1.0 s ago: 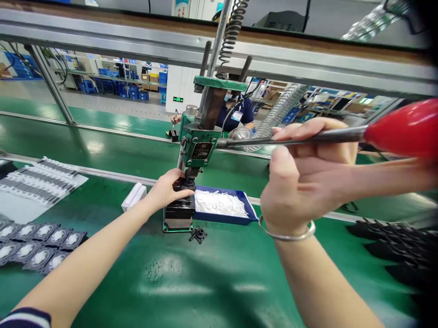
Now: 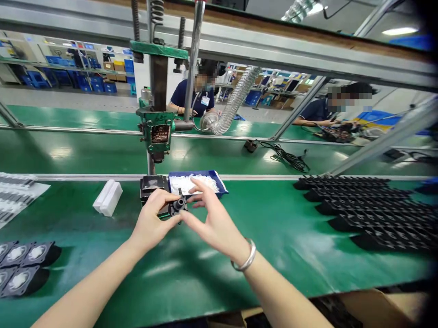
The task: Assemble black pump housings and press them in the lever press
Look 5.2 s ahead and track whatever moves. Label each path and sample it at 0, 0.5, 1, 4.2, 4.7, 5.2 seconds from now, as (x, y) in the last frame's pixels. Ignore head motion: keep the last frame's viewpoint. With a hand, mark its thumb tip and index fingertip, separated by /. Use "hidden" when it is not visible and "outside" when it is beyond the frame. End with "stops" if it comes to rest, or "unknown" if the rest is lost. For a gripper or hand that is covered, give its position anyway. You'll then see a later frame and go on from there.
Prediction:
black pump housing with cover: (178, 206) (271, 230) (375, 238) hidden hidden hidden
left hand: (183, 213)/(181, 199) (224, 252)/(226, 229) (222, 259)/(230, 240) (166, 149)/(163, 145) (162, 144)/(153, 143) (152, 153)/(148, 147)
right hand: (184, 211)/(190, 180) (266, 232)/(272, 228) (371, 235)/(383, 237) (166, 225)/(166, 213) (158, 229)/(160, 213) (168, 222)/(167, 211)

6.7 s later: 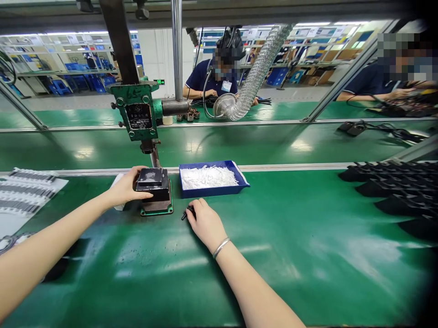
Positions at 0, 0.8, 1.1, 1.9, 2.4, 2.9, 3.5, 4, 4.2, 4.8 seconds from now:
batch of black housings with white impellers: (15, 244) (15, 244) (15, 244) (15, 244) (15, 244) (15, 244) outside outside outside (91, 265)
left hand: (153, 195)/(148, 170) (157, 187)/(156, 170) (115, 182)/(113, 157) (23, 305)/outside outside outside (7, 257)/(6, 236) (12, 250)/(9, 238) (18, 249)/(13, 239) (110, 250)/(97, 234)
right hand: (189, 210)/(190, 209) (189, 210)/(189, 209) (188, 210)/(194, 212) (73, 286)/(69, 246) (5, 283)/(20, 247) (8, 278)/(19, 248) (9, 278)/(19, 248) (12, 276)/(21, 248) (21, 273)/(27, 246) (120, 272)/(113, 246)

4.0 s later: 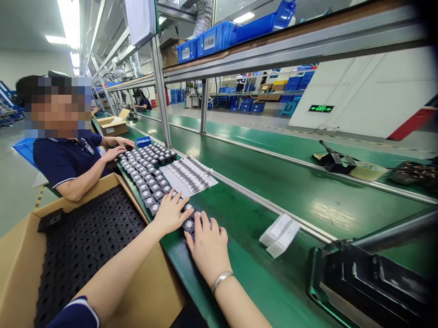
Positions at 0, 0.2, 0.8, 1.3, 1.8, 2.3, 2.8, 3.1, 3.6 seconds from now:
batch of black housings with white impellers: (179, 214) (184, 218) (279, 317) outside outside outside outside outside outside
left hand: (191, 211)/(188, 199) (196, 214)/(191, 202) (290, 313)/(263, 266) outside/(335, 310) outside/(302, 279) outside/(321, 302) outside/(338, 323) outside outside
right hand: (189, 230)/(196, 213) (195, 234)/(200, 216) outside/(294, 313) outside outside outside outside outside outside

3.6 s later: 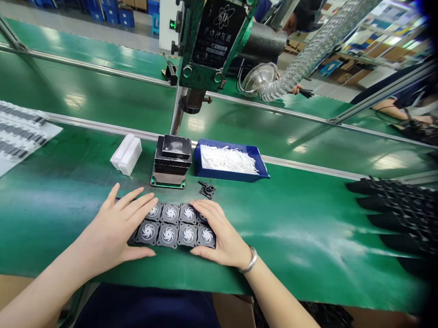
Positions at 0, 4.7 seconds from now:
batch of black housings with white impellers: (163, 224) (151, 226)
left hand: (152, 245)/(157, 203) (233, 151)/(237, 154)
right hand: (192, 257)/(192, 205) (238, 188)/(233, 178)

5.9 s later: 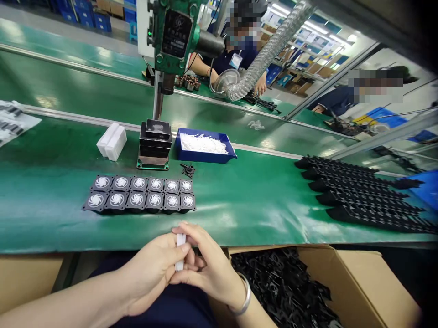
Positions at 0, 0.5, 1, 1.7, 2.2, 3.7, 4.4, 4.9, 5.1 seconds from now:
bunch of white pins: (180, 251) (163, 246) (162, 240) (158, 226) (159, 226) (158, 223) (163, 228) (154, 221) (151, 223)
left hand: (199, 242)/(192, 256) (179, 237)/(183, 243) (173, 238)/(174, 260) (166, 223)/(172, 237) (169, 223)/(176, 237) (167, 220)/(173, 238) (171, 225)/(177, 242) (162, 219)/(169, 232) (159, 219)/(167, 238)
right hand: (171, 291)/(180, 225) (171, 279)/(176, 216) (168, 235)/(168, 240) (197, 177)/(196, 174) (196, 176)/(202, 170) (198, 191)/(195, 192) (171, 226)/(170, 221) (185, 180)/(181, 179) (180, 175)/(176, 175)

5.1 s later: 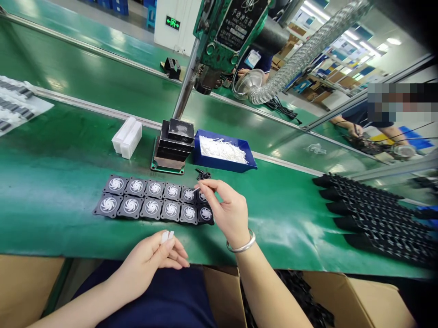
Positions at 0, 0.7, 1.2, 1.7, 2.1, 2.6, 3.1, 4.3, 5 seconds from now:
bunch of white pins: (167, 237) (170, 238) (171, 248) (167, 238) (169, 237) (159, 230) (156, 236) (154, 233) (150, 234)
white pin: hidden hidden (179, 249) (193, 208) hidden hidden hidden hidden hidden
white pin: hidden hidden hidden hidden hidden (179, 202) (172, 187) hidden hidden
left hand: (179, 236)/(183, 255) (180, 236)/(186, 250) (180, 247)/(192, 262) (178, 237)/(183, 252) (179, 238)/(186, 252) (167, 231)/(176, 242) (166, 232)/(174, 249) (163, 230)/(171, 243) (158, 236)/(171, 252)
right hand: (203, 186)/(198, 185) (202, 198)/(209, 185) (187, 242)/(193, 248) (199, 205)/(193, 204) (193, 226)/(195, 213) (189, 197)/(184, 198) (177, 185)/(173, 188) (181, 201)/(175, 201) (154, 233)/(157, 239)

